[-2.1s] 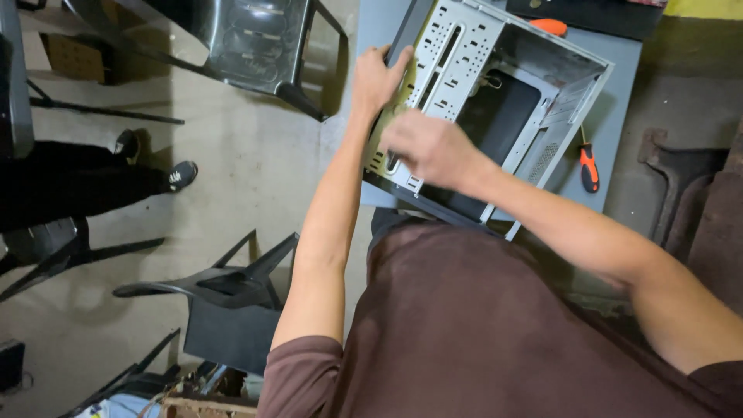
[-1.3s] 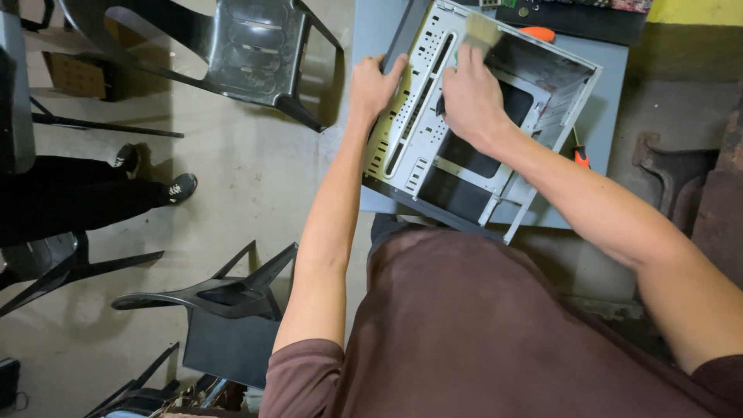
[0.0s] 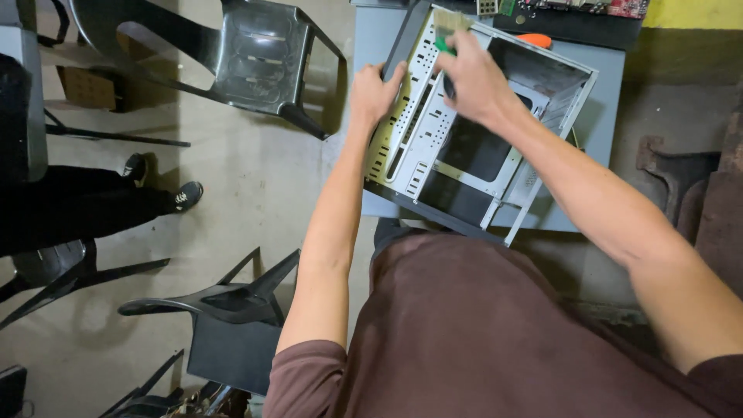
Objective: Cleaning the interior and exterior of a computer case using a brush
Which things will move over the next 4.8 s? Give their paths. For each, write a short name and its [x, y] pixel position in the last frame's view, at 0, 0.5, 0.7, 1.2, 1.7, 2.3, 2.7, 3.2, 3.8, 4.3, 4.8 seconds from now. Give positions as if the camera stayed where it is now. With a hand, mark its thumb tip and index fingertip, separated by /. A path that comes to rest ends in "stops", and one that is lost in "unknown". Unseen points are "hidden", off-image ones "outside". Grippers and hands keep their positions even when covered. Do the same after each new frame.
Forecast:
green-handled paintbrush: [446, 44] [463, 65] [464, 62] [456, 54] [465, 41] [401, 179] [459, 70] [444, 78] [453, 68] [481, 100] [658, 164]
left hand: [407, 61]/[389, 60] [409, 69]/[386, 71] [407, 73]/[387, 75] [398, 57]/[387, 90] [394, 57]/[372, 88] [398, 54]/[380, 88] [393, 53]/[378, 86] [396, 52]/[380, 86] [397, 54]/[379, 88] [396, 59]/[374, 87] [340, 117]/[343, 112]
right hand: [446, 93]/[446, 81] [468, 104]/[459, 93] [471, 100]/[457, 92] [456, 89]/[454, 99] [481, 58]/[461, 57] [404, 164]/[405, 176] [463, 71]/[463, 74] [465, 58]/[467, 70] [457, 82]/[453, 86] [470, 103]/[462, 110] [675, 94]/[645, 125]

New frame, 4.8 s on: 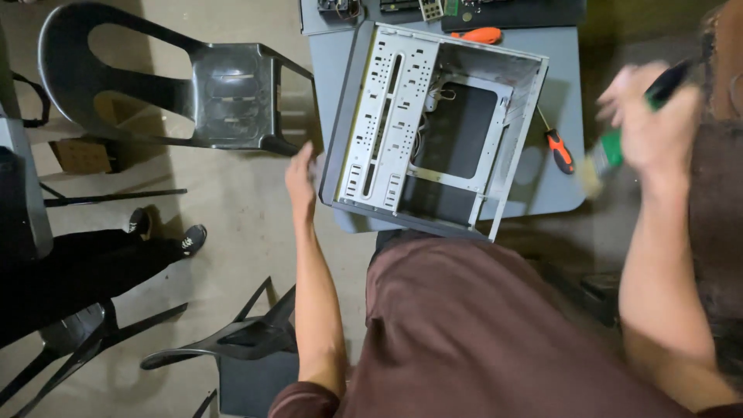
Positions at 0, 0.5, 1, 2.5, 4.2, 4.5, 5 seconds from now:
gray metal computer case: [432, 130] [432, 132] [436, 137] [401, 101] [401, 85] [384, 79] [387, 82]
green-handled paintbrush: [621, 139] [544, 240] [542, 241] hidden [655, 23] [507, 134] [573, 97]
left hand: [313, 148]/[315, 142] [325, 181]/[331, 175] [324, 188]/[323, 180] [284, 101]/[273, 153] [274, 89]/[249, 99] [315, 68]/[237, 72] [314, 54]/[232, 59]
right hand: [621, 70]/[601, 104] [485, 253]/[480, 240] [499, 265]/[499, 243] unknown

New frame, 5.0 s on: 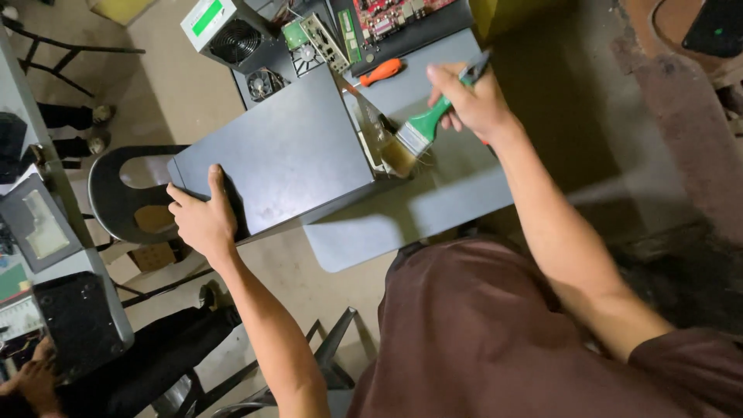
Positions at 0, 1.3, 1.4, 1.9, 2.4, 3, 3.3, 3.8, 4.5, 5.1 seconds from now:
green-handled paintbrush: [432, 120] [415, 96] [426, 102] [426, 100] [424, 101] [424, 108] [425, 106] [422, 98] [415, 92] [424, 97]
right hand: [432, 64]/[430, 92] [432, 63]/[431, 77] [426, 68]/[427, 88] [430, 66]/[432, 88] [440, 64]/[436, 88] [442, 71]/[438, 93] [436, 75]/[435, 95] [433, 64]/[431, 84] [429, 52]/[428, 74] [436, 58]/[436, 79]

